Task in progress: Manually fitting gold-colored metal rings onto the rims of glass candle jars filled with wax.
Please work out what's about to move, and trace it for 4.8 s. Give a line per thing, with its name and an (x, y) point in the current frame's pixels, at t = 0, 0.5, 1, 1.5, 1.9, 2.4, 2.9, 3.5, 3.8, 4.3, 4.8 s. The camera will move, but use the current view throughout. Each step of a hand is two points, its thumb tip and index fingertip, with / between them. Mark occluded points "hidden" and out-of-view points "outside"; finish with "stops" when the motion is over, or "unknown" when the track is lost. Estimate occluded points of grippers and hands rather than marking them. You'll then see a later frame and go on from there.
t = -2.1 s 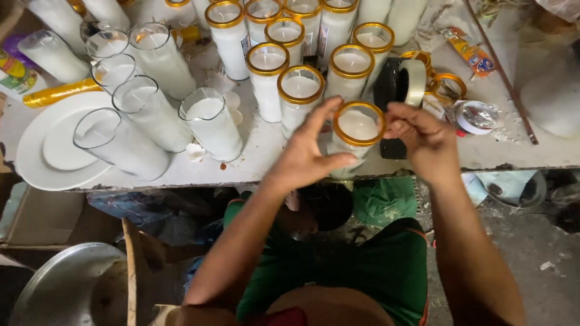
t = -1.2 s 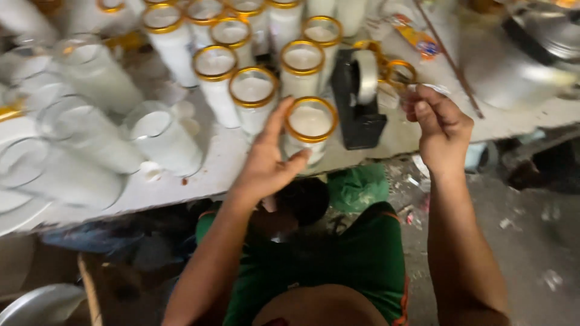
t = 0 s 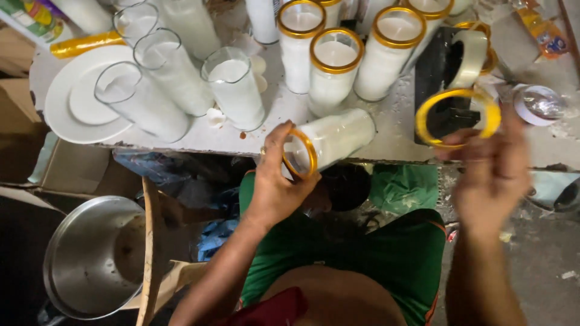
white candle jar with gold rim: (330, 141) (339, 145) (333, 153) (338, 155) (342, 154) (396, 112) (401, 109) (395, 112) stops
gold metal ring: (458, 119) (416, 109) (360, 134) (368, 140) (395, 126) (503, 82) (485, 89) stops
left hand: (315, 172)/(290, 125) (328, 184)/(299, 140) (334, 185)/(307, 143) (339, 187)/(311, 142) (338, 189)/(314, 142) (416, 137)/(392, 70) (416, 132)/(401, 61) (464, 159)/(466, 138) (461, 126)/(467, 141) (454, 137)/(455, 149) (371, 127)/(370, 123)
right hand: (482, 142)/(511, 107) (398, 128)/(451, 100) (353, 162)/(362, 154) (357, 167)/(360, 167) (388, 145)/(397, 148) (495, 86)/(532, 73) (509, 97)/(523, 94) (507, 127)/(559, 109) (464, 258)/(494, 266) (463, 231)/(478, 225) (491, 185)/(511, 162)

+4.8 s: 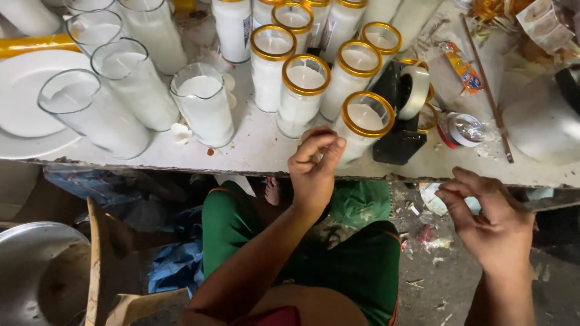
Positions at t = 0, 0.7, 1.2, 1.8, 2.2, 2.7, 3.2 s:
white candle jar with gold rim: (360, 129) (365, 127) (367, 132) (364, 132) (365, 131) (357, 132) (353, 141)
left hand: (342, 144)/(340, 141) (393, 142)/(342, 98) (373, 163)/(368, 95) (385, 149)/(374, 132) (380, 152)/(368, 134) (376, 145)/(359, 94) (363, 167)/(367, 104)
right hand: (442, 195)/(456, 175) (417, 206)/(440, 176) (402, 128)/(400, 117) (381, 191)/(385, 180) (398, 129)/(401, 114) (395, 152)/(394, 149) (382, 141)/(400, 110)

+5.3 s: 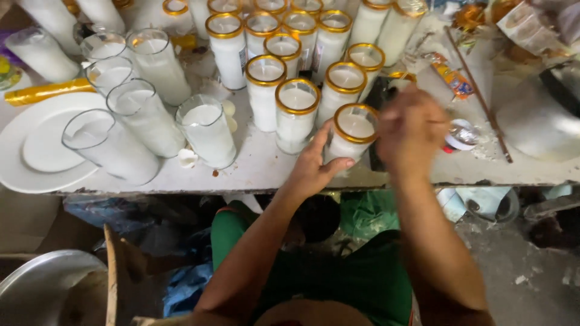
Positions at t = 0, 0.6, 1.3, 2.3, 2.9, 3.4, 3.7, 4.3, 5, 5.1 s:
white candle jar with gold rim: (350, 138) (349, 138) (349, 138) (349, 138) (353, 134) (350, 143) (344, 135) (343, 139) (335, 144) (335, 144)
left hand: (350, 161)/(327, 118) (402, 173)/(403, 161) (401, 158)/(402, 166) (322, 131)/(327, 129) (377, 146)/(329, 110) (364, 165)/(350, 113) (364, 166)/(332, 106) (358, 159)/(331, 105) (322, 163)/(299, 135) (320, 164)/(289, 140)
right hand: (409, 87)/(398, 101) (428, 156)/(454, 155) (409, 271)/(423, 259) (417, 189)/(432, 174) (378, 225)/(389, 206) (379, 126)/(383, 117) (366, 139)/(360, 127) (373, 142)/(377, 135) (358, 163)/(371, 134) (334, 179)/(356, 140)

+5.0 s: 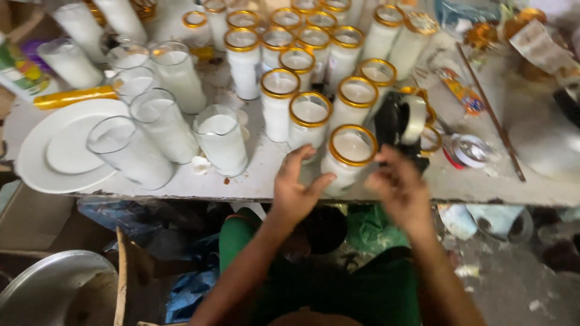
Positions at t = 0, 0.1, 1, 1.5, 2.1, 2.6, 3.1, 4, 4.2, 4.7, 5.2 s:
white candle jar with gold rim: (347, 159) (347, 159) (340, 122) (341, 105) stops
white glass candle jar: (180, 77) (180, 77) (180, 77) (180, 77) (180, 77) (180, 77) (180, 77) (180, 77) (186, 83) (240, 65) (335, 155)
white candle jar with gold rim: (308, 124) (308, 124) (303, 109) stops
dark red cloth: hidden hidden hidden hidden (278, 264) outside (237, 314) (269, 282) stops
left hand: (335, 177)/(313, 149) (332, 178)/(303, 153) (317, 144)/(310, 140) (299, 174)/(292, 162) (278, 242)/(284, 232) (246, 323)/(252, 319) unknown
right hand: (369, 178)/(383, 150) (345, 193)/(368, 156) (339, 143)/(353, 126) (294, 253)/(291, 237) (318, 248)/(312, 237) unknown

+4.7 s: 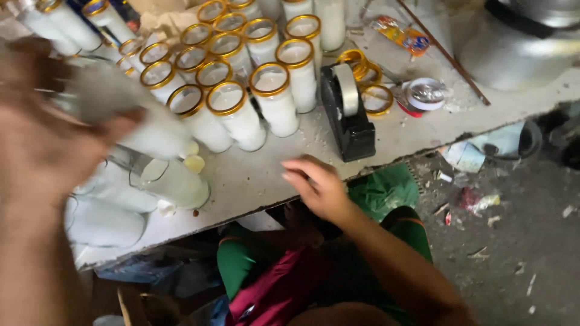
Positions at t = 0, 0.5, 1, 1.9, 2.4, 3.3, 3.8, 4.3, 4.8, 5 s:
gold metal ring: (376, 99) (381, 92) (387, 81) (322, 140) (282, 163) (279, 176) (282, 155) (310, 164) (326, 114) (319, 105)
white glass candle jar: (131, 110) (276, 154) (277, 149) (283, 194) (277, 201) (266, 208) (260, 202) (255, 210) (284, 147) (280, 147)
left hand: (141, 108)/(66, 50) (289, 169)/(249, 110) (283, 185)/(237, 128) (272, 207)/(276, 183) (249, 209)/(263, 208) (250, 233)/(252, 206) (262, 235)/(236, 207) (226, 219)/(236, 196) (286, 179)/(247, 146) (287, 179)/(245, 143)
right hand: (290, 172)/(287, 162) (385, 124)/(374, 107) (404, 97)/(398, 95) (324, 166)/(319, 159) (304, 180)/(274, 187) (296, 186)/(272, 193) (294, 182)/(272, 180) (319, 172)/(313, 169) (330, 134)/(324, 126) (326, 125)/(321, 116)

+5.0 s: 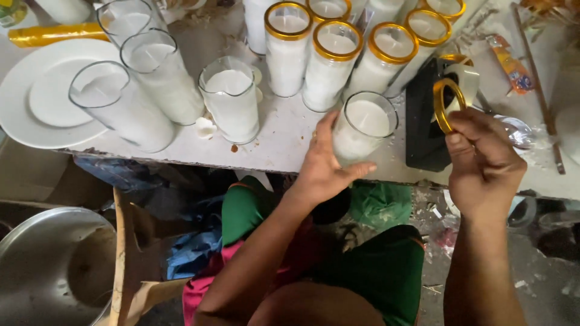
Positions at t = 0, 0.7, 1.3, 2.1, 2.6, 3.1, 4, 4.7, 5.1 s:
gold metal ring: (449, 107) (372, 110) (379, 112) stops
strip of clear tape: hidden hidden hidden hidden hidden (453, 211) (422, 162) (411, 168) (413, 167)
left hand: (373, 167)/(337, 108) (377, 148)/(351, 84) (387, 146)/(361, 90) (459, 170)/(464, 165) (456, 154)/(460, 165) (442, 183)/(448, 180) (348, 115)/(337, 103) (404, 136)/(368, 83) (403, 137)/(364, 83)
right hand: (451, 132)/(452, 121) (381, 134)/(372, 124) (388, 133)/(402, 106) (487, 151)/(527, 140) (441, 280)/(464, 267) (493, 264)/(472, 241) (458, 180)/(471, 165) (427, 192)/(437, 182) (427, 191)/(440, 171)

